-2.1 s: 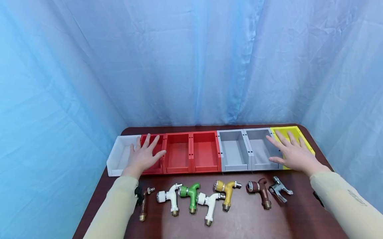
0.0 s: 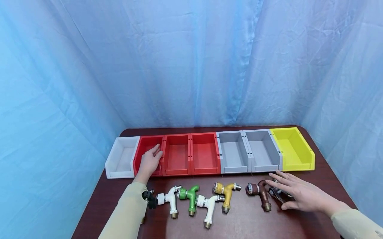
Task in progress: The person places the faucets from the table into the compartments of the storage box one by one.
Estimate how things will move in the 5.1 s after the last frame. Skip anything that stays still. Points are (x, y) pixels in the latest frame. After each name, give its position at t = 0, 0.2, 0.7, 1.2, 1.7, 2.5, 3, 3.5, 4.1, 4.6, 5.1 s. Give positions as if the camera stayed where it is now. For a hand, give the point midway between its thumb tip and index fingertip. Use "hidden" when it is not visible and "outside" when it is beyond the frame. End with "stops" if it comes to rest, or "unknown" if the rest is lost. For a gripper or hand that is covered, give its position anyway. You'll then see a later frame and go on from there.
silver metal faucet: (276, 193) (276, 193) (276, 193) (276, 190) (277, 190) (280, 188) (283, 183) (288, 178) (292, 171) (294, 161) (295, 152)
right hand: (274, 194) (274, 195) (273, 197) (273, 196) (274, 196) (278, 193) (281, 188) (284, 183) (288, 178) (290, 167) (289, 157)

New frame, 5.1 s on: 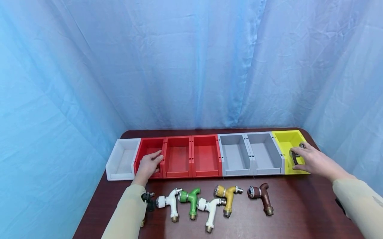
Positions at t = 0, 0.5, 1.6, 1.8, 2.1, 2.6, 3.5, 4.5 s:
right hand: (292, 160) (289, 155) (283, 160) (280, 165) (273, 175) (264, 188) (256, 203) (255, 207)

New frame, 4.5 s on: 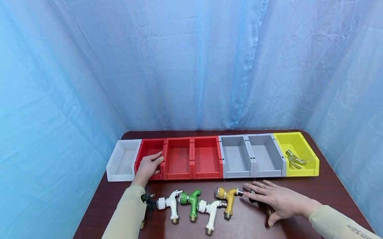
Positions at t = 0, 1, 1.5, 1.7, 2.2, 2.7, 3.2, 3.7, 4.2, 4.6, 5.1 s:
dark red-brown faucet: (265, 204) (265, 204) (265, 205) (265, 205) (267, 204) (268, 201) (269, 198) (271, 193) (272, 188) (273, 184) (273, 178)
right hand: (256, 209) (257, 210) (257, 207) (257, 206) (257, 204) (259, 201) (260, 198) (263, 192) (264, 188) (265, 183) (265, 177)

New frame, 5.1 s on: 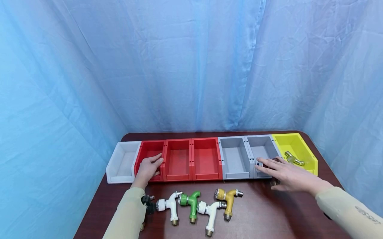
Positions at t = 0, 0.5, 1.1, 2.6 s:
dark red-brown faucet: (271, 178) (271, 172) (268, 162) (263, 157)
right hand: (264, 178) (263, 172) (260, 162) (258, 159)

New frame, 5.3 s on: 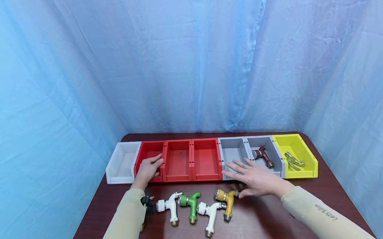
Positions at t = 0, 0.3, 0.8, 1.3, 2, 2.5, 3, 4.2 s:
right hand: (232, 185) (229, 190) (226, 193) (226, 198) (224, 204) (222, 209) stops

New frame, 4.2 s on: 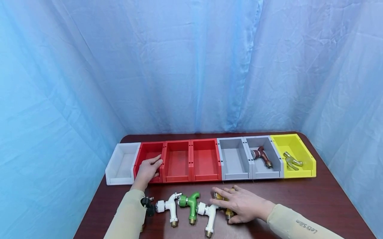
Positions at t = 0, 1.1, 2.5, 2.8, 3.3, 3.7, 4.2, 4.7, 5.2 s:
yellow faucet: (228, 202) (232, 192) (236, 174) (238, 170) (237, 161) (237, 156) (236, 154) (233, 154) (232, 153)
right hand: (219, 211) (225, 200) (230, 184) (231, 180) (231, 171) (230, 166) (230, 164) (231, 161) (246, 145)

